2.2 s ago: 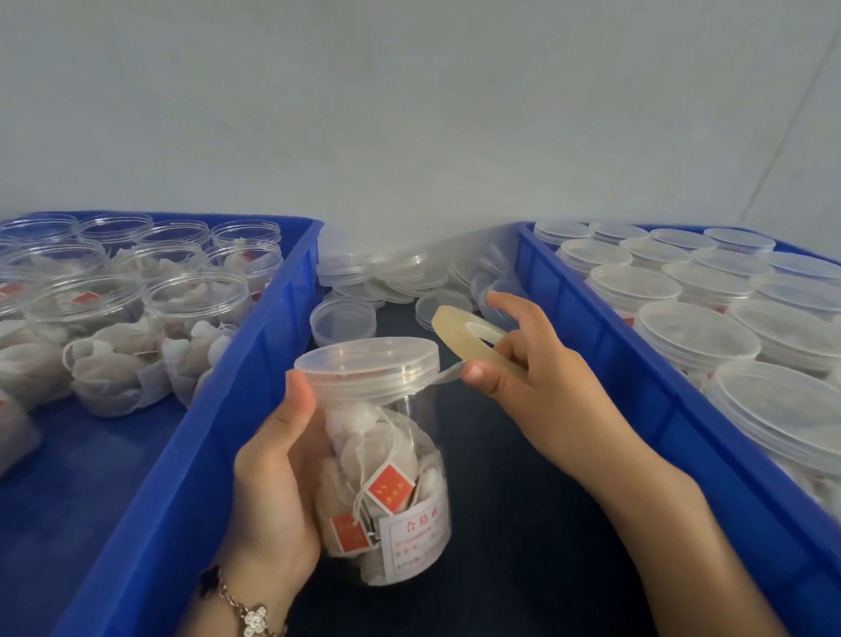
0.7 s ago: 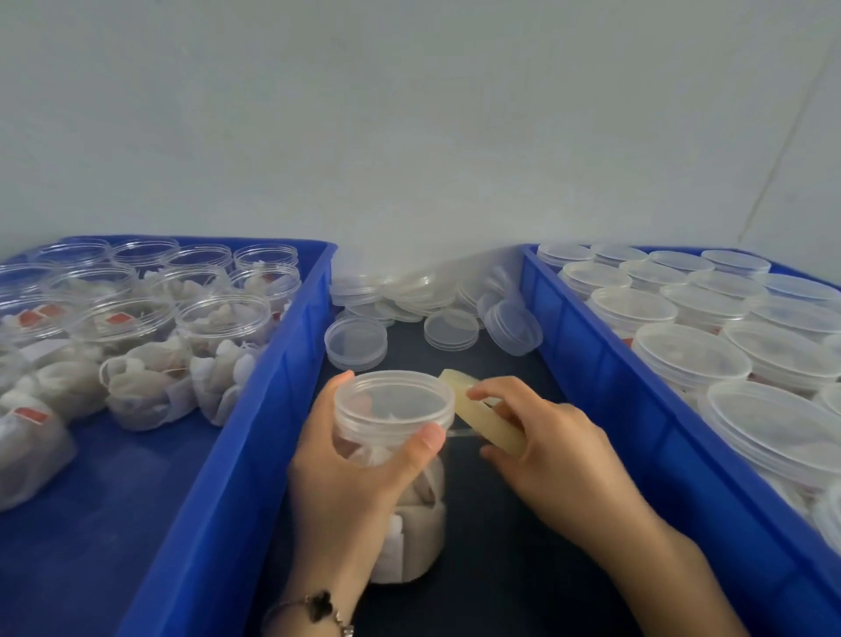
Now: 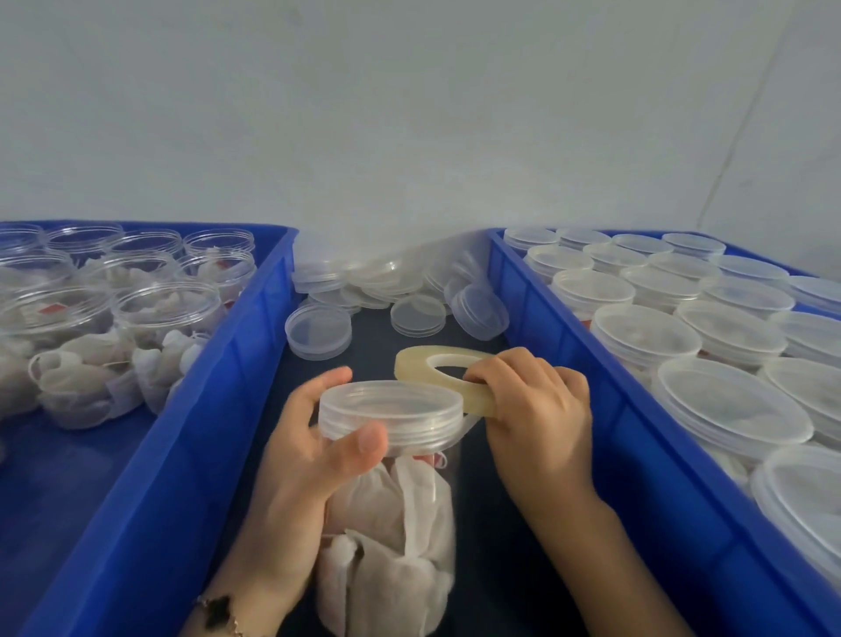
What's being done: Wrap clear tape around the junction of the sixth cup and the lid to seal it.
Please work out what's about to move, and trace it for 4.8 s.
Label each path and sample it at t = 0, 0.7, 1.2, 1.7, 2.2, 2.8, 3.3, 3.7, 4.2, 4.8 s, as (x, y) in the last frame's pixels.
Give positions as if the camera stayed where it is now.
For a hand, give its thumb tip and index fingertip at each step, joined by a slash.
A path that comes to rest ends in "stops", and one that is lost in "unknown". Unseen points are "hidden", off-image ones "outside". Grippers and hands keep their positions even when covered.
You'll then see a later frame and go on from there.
lidded clear plastic cup of white sachets: (389, 506) (372, 451) (365, 471) (348, 485) (380, 503) (373, 459) (367, 446) (361, 460) (395, 486) (401, 481)
roll of clear yellowish tape: (447, 376) (441, 379) (464, 373) (502, 364) (471, 395) (474, 383) (466, 389) (471, 382) (463, 372) (465, 373)
left hand: (378, 473)/(367, 369) (335, 379)/(317, 339) (422, 450)/(339, 369) (388, 456)/(323, 376) (417, 523)/(370, 385) (404, 472)/(347, 326) (447, 392)/(388, 326) (437, 462)/(413, 331) (419, 520)/(487, 411) (471, 451)/(455, 362)
right hand: (491, 405)/(475, 387) (435, 395)/(451, 320) (438, 409)/(443, 332) (463, 446)/(478, 329) (446, 451)/(477, 297) (427, 424)/(457, 322) (416, 419)/(437, 328) (475, 401)/(460, 364) (458, 407)/(465, 376) (466, 408)/(464, 358)

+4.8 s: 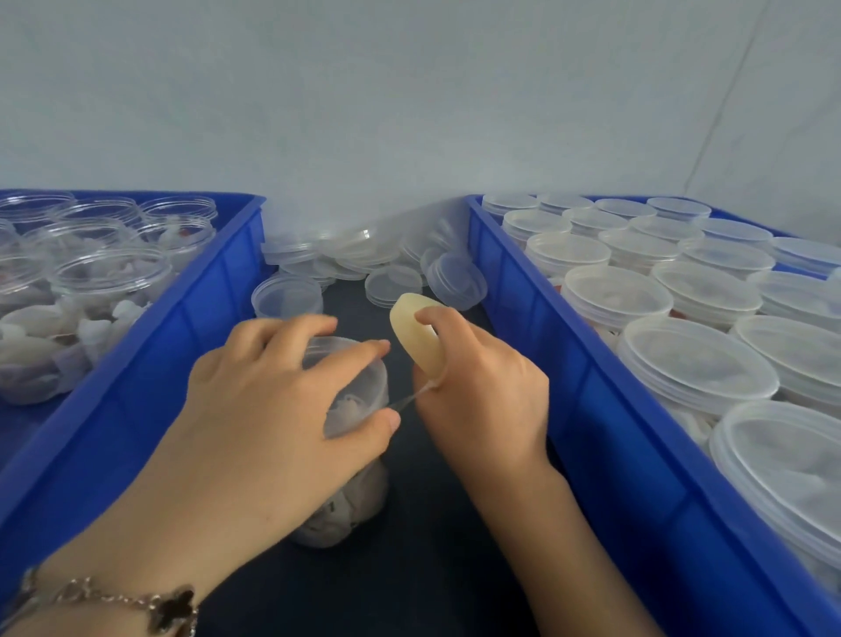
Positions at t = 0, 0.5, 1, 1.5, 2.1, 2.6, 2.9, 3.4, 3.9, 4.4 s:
lidded clear plastic cup of white sachets: (339, 444) (350, 420) (298, 434) (305, 420) (321, 413) (321, 406) (352, 392) (363, 377) (303, 425) (367, 187)
roll of clear yellowish tape: (422, 335) (413, 351) (393, 368) (401, 360) (393, 360) (389, 348) (403, 322) (384, 326) (419, 367) (419, 367)
left hand: (407, 409)/(408, 323) (424, 394)/(372, 370) (383, 398)/(378, 305) (377, 367)/(357, 264) (364, 352)/(351, 296) (351, 350)/(355, 324) (390, 380)/(393, 337) (382, 373)/(379, 347) (252, 327)/(139, 287) (359, 114)/(319, 118)
right hand: (427, 374)/(423, 321) (399, 373)/(421, 254) (350, 400)/(359, 289) (361, 388)/(362, 322) (366, 376)/(358, 307) (356, 358)/(364, 319) (388, 310)/(395, 299) (377, 365)/(378, 344) (352, 438)/(355, 306) (346, 183)/(397, 74)

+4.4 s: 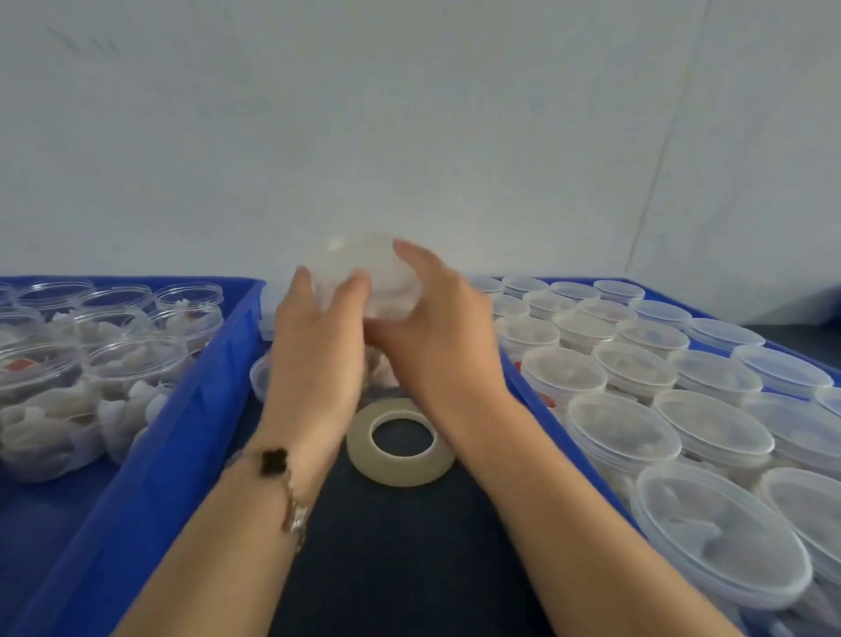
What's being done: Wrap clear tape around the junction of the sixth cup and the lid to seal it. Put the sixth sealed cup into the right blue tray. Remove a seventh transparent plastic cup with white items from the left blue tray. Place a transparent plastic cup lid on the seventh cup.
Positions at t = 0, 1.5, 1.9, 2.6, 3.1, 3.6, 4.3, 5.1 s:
lidded clear plastic cup of white sachets: (368, 309) (525, 291) stops
clear plastic cup of white sachets: (141, 397) (116, 407) (139, 382) (124, 288) (303, 441) (273, 430) (270, 426) (288, 435)
round translucent plastic lid: (378, 357) (378, 357) (378, 357) (378, 357) (378, 357) hidden hidden (311, 390)
left hand: (366, 269)/(332, 255) (45, 400)/(66, 392) (125, 427)/(124, 346) (113, 278)/(77, 234) (315, 425)/(252, 405) (328, 434)/(211, 405) (325, 429)/(203, 402) (343, 445)/(229, 399)
right hand: (352, 306)/(390, 228) (124, 417)/(122, 363) (130, 405)/(149, 344) (129, 273)/(91, 243) (331, 427)/(282, 436) (338, 341)/(310, 339) (304, 397)/(298, 399) (260, 324)/(274, 348)

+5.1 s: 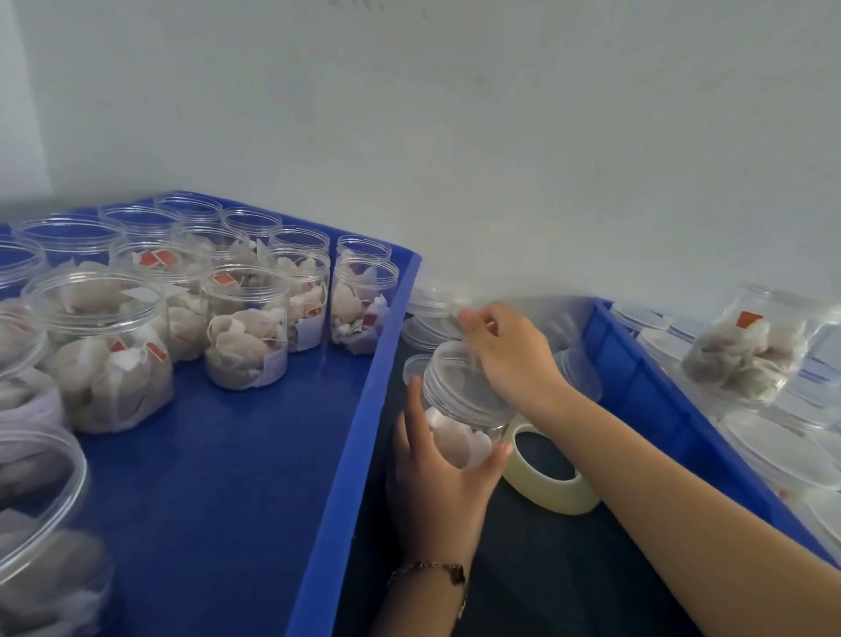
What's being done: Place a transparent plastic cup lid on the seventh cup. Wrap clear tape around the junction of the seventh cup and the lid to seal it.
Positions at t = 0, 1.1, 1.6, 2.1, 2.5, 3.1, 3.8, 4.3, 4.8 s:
roll of clear yellowish tape: (549, 464) (549, 464) (549, 464) (549, 464) (549, 464) (637, 494) (614, 495) (630, 487) (637, 483)
clear plastic cup of white sachets: (463, 420) (462, 428) (468, 422) (453, 435) (473, 419) (495, 409) stops
round translucent plastic lid: (470, 378) (466, 385) (475, 386) (459, 392) (482, 386) (497, 372) stops
left hand: (523, 450)/(419, 368) (522, 445)/(422, 368) (523, 450)/(427, 372) (487, 460)/(434, 384) (521, 461)/(417, 368) (520, 432)/(499, 425) (599, 485)/(589, 451) (566, 445)/(566, 426) (599, 445)/(593, 470)
right hand: (461, 303)/(464, 330) (419, 391)/(392, 357) (431, 307)/(480, 328) (418, 386)/(405, 335) (533, 403)/(554, 374) (715, 453)/(653, 490) (631, 449)/(618, 515) (684, 467)/(642, 476) (710, 464)/(629, 480)

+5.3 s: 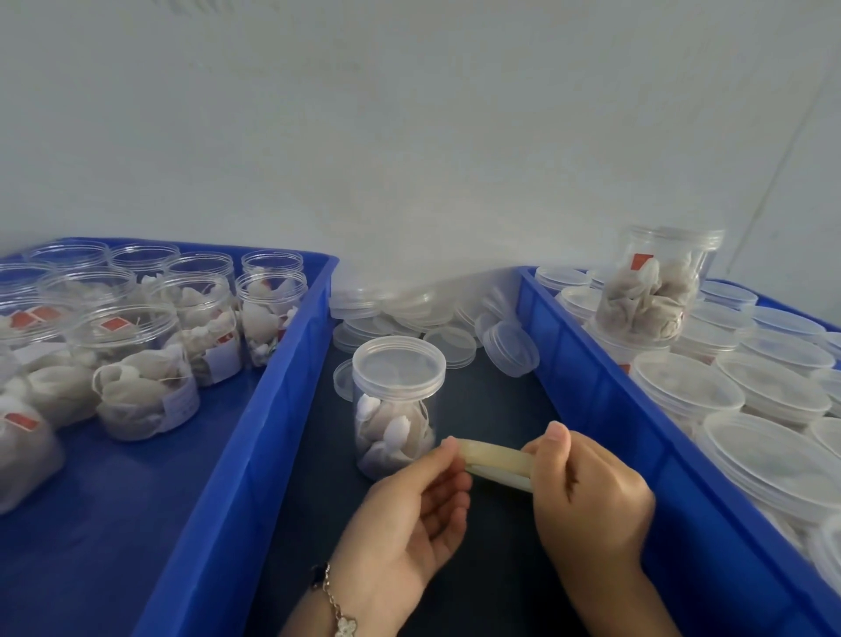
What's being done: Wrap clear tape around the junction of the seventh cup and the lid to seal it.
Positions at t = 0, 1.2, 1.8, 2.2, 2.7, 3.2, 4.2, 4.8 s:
roll of clear yellowish tape: (502, 464) (504, 460) (480, 460) (488, 462) (488, 463) (508, 424) (533, 396) (526, 396)
left hand: (466, 440)/(474, 464) (470, 461)/(461, 470) (444, 431)/(444, 405) (460, 454)/(460, 439) (445, 443)/(447, 465) (450, 439)/(436, 459) (382, 389)/(375, 389) (384, 385)/(372, 386)
right hand: (558, 421)/(531, 468) (557, 415)/(537, 467) (535, 420)/(527, 479) (529, 421)/(526, 478) (479, 491)/(486, 442) (556, 435)/(550, 396) (576, 398)/(576, 388) (565, 405)/(571, 389)

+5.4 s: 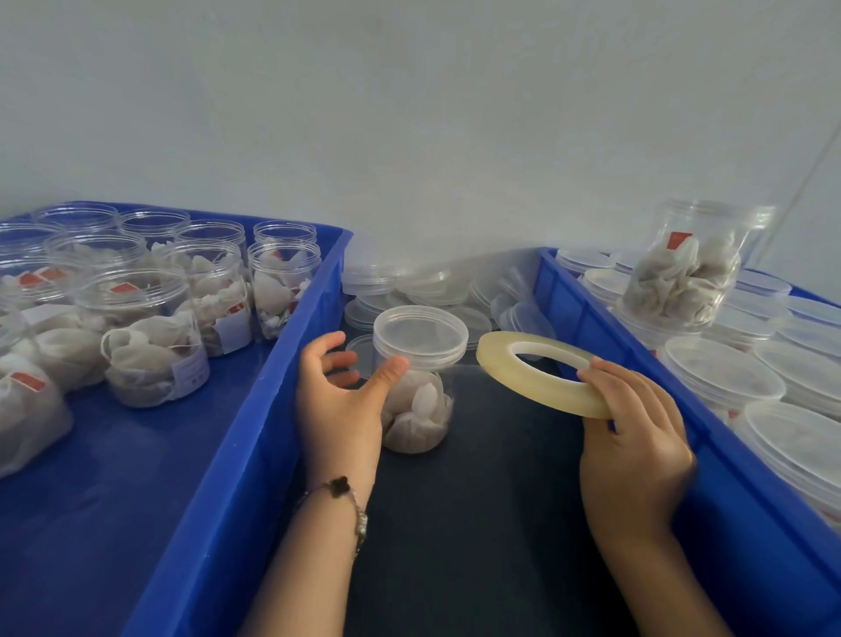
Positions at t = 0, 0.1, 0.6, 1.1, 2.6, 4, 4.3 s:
roll of clear yellowish tape: (549, 373) (551, 373) (563, 374) (545, 376) (557, 400) (537, 394) (547, 384)
clear plastic cup of white sachets: (418, 382) (418, 382) (416, 403) (439, 421) (517, 482) (466, 451) (458, 435)
round translucent plastic lid: (420, 332) (420, 332) (421, 335) (454, 338) (552, 388) (473, 353) (470, 333)
left hand: (403, 353)/(348, 327) (393, 352)/(336, 317) (465, 412)/(390, 351) (452, 425)/(416, 371) (511, 487)/(476, 388) (457, 420)/(482, 412) (419, 406)/(472, 404)
right hand: (591, 385)/(593, 373) (595, 384)/(593, 374) (606, 388)/(600, 378) (580, 404)/(581, 385) (534, 450)/(542, 414) (539, 417)/(564, 367) (552, 395)/(569, 354)

